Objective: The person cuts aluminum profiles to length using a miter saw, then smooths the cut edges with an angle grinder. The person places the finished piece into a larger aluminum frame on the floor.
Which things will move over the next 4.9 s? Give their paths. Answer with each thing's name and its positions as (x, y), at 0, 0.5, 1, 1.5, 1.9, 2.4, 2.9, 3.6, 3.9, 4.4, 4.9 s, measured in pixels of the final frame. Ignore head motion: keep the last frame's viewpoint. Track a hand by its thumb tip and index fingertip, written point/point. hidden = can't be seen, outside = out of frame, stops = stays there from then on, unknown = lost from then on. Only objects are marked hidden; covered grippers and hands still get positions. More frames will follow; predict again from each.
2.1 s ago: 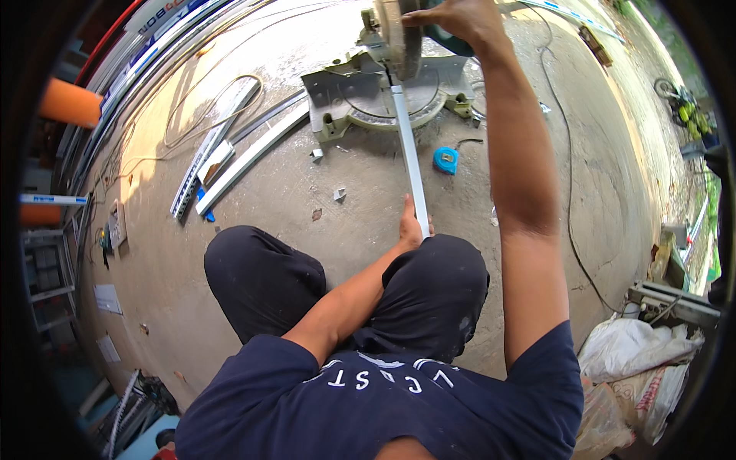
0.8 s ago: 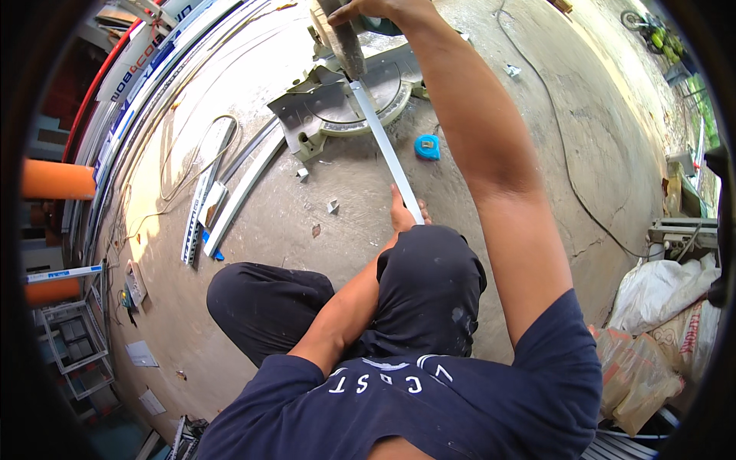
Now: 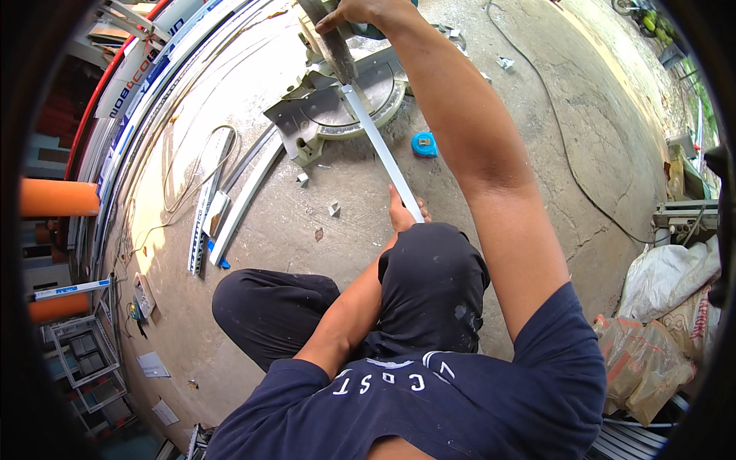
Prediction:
long silver aluminum profile: (390, 163) (389, 164) (390, 164) (390, 165) (390, 164) (390, 164) (391, 166) (394, 169) (412, 170) (446, 169) (524, 226)
miter saw head with teal handle: (337, 32) (337, 33) (336, 33) (338, 34) (337, 36) (340, 40) (341, 42) (333, 21) (334, 20) (324, 6) (324, 6)
left hand: (383, 186)/(412, 198) (383, 186)/(411, 196) (384, 185)/(414, 197) (383, 185)/(413, 198) (383, 185)/(411, 192) (383, 185)/(413, 194) (383, 184)/(413, 196) (409, 196)/(417, 204) (437, 211)/(435, 223) (458, 188)/(458, 211) (495, 169)/(504, 192)
right hand: (328, 30)/outside (329, 28)/outside (326, 28)/outside (328, 33)/outside (328, 35)/outside (331, 39)/outside (330, 41)/outside (322, 21)/outside (351, 41)/outside (512, 306)/(491, 320) (575, 340)/(572, 329)

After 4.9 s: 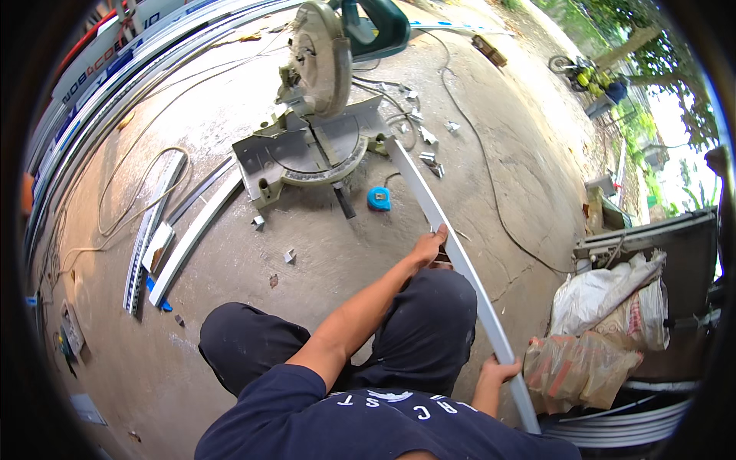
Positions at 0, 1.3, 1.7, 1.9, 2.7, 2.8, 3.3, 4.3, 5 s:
long silver aluminum profile: (466, 270) (645, 284) (492, 176) (398, 155) (282, 169) (283, 169) (307, 193) (349, 214) (375, 225)
left hand: (444, 222)/(450, 242) (483, 203)/(482, 216) (449, 183)/(470, 153) (377, 153)/(393, 132) (268, 162)/(280, 155) (266, 164)/(280, 156) (296, 170)/(293, 173) (343, 198)/(335, 203) (389, 236)/(385, 239)
right hand: (520, 357)/(514, 350) (657, 255)/(669, 230) (500, 278)/(509, 263) (474, 284)/(478, 268) (440, 319)/(436, 300) (444, 328)/(440, 314) (456, 362)/(451, 353) (465, 378)/(476, 371) (481, 398)/(487, 393)

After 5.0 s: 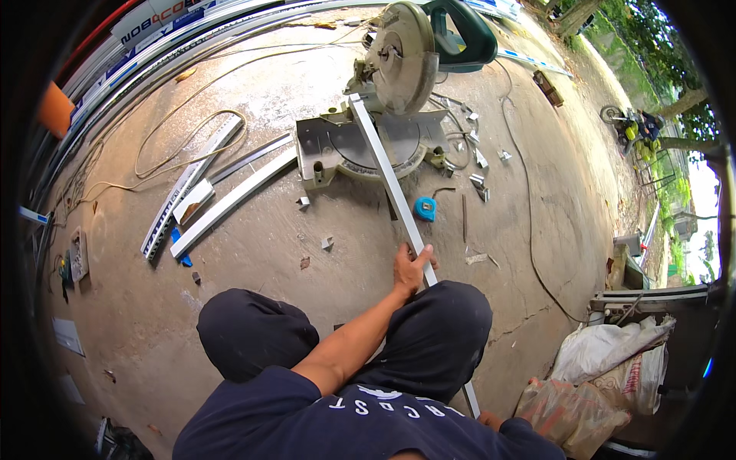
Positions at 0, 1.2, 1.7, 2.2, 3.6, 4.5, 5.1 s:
long silver aluminum profile: (413, 233) (401, 210) (399, 209) (400, 203) (409, 200) stops
left hand: (429, 245)/(424, 248) (429, 274)/(415, 273) (429, 274)/(417, 277) (426, 271)/(418, 275) (434, 268)/(427, 272) stops
right hand: (469, 426)/(475, 422) (425, 132)/(440, 125) (408, 73)/(432, 84) (409, 58)/(417, 30) (416, 30)/(445, 0) (417, 26)/outside (421, 36)/outside

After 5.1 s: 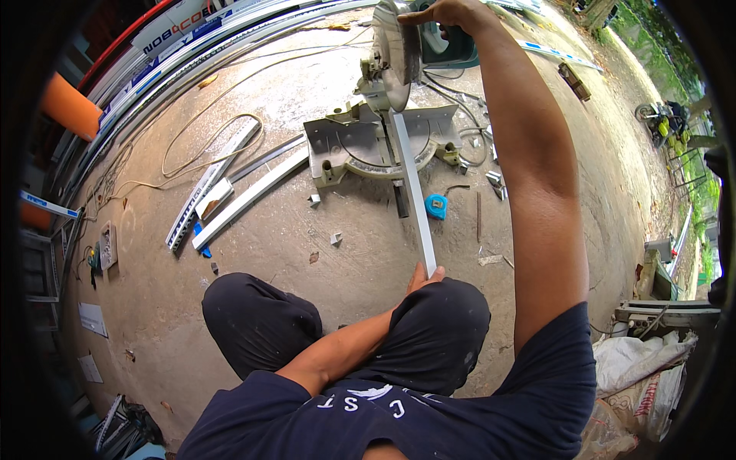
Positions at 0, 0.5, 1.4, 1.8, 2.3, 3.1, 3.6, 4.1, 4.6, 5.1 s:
long silver aluminum profile: (416, 198) (417, 198) (416, 199) (406, 202) (405, 201) (396, 209) (396, 213) (396, 218) stops
miter saw head with teal handle: (406, 49) (406, 51) (406, 51) (402, 52) (398, 52) (387, 58) (383, 63) (382, 65) (378, 67) (377, 68)
left hand: (442, 267)/(434, 274) (440, 267)/(434, 273) (439, 266)/(434, 269) (414, 260)/(422, 266) (420, 261)/(422, 270) (415, 267)/(415, 270) (414, 270)/(413, 273) (421, 274)/(420, 277) stops
right hand: (410, 31)/outside (408, 32)/outside (409, 29)/outside (406, 22)/(439, 3) (399, 29)/(434, 1) (411, 31)/(424, 18) (410, 36)/(418, 25) (407, 41)/(432, 17) (386, 48)/(434, 20) (405, 36)/(425, 21)

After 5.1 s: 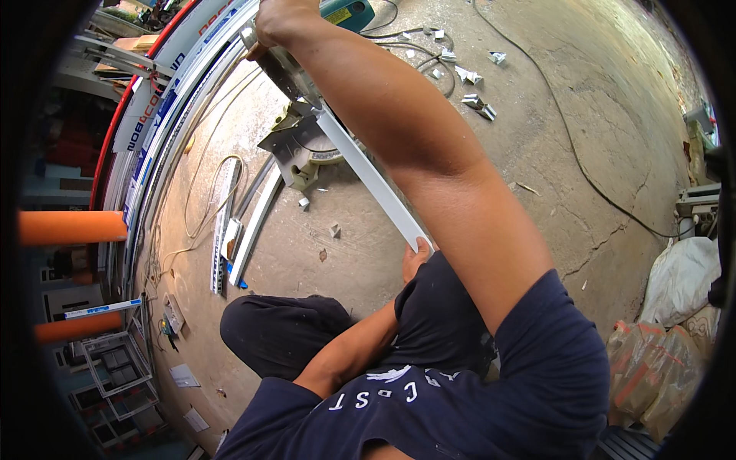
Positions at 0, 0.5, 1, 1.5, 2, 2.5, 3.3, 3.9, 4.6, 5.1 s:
long silver aluminum profile: (378, 187) (378, 186) (378, 187) (378, 187) (377, 186) (379, 187) (380, 193) (399, 202) hidden hidden
miter saw head with teal handle: (283, 68) (283, 68) (284, 70) (285, 71) (287, 73) (288, 72) (308, 39) (321, 40) stops
left hand: (422, 236)/(427, 239) (423, 235)/(427, 239) (424, 236)/(428, 240) (424, 236)/(428, 240) (425, 235)/(429, 240) (425, 234)/(430, 239) (431, 250)/(433, 252) (447, 269)/(443, 271) unknown
right hand: (255, 39)/(269, 11) (257, 33)/(269, 8) (256, 50)/(271, 8) (252, 64)/(282, 5) (254, 64)/(274, 9) (256, 64)/(280, 10) (237, 17)/outside (391, 240)/(406, 213) outside unknown

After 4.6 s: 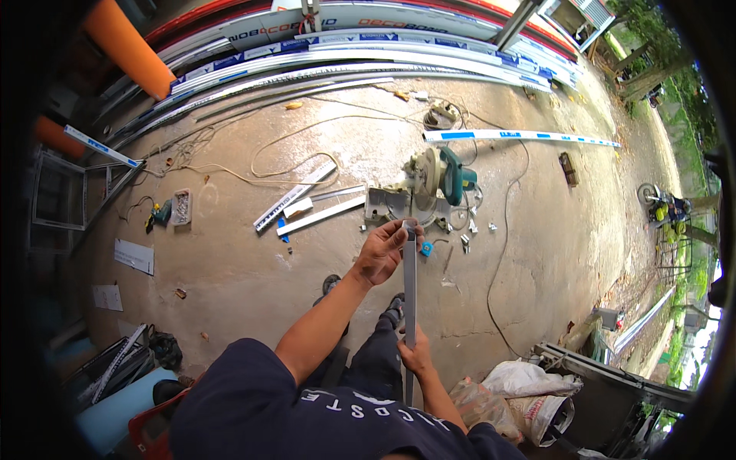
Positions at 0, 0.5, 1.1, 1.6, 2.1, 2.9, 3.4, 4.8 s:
long silver aluminum profile: (411, 310) (392, 324) (341, 385) (130, 318) (123, 302) (89, 266) (70, 244) (61, 159)
left hand: (402, 230)/(414, 222) (319, 194)/(357, 181) (165, 312)/(247, 230) (309, 417)/(321, 410) (78, 296)/(96, 299) (80, 273)/(80, 269) (64, 253)/(64, 251) (52, 178)/(54, 177)
right hand: (402, 341)/(404, 332) (396, 366)/(392, 345) (358, 398)/(348, 371) (69, 315)/(74, 269) (212, 345)/(219, 313) (155, 286)/(169, 289) (124, 267)/(133, 268) (86, 217)/(90, 219)

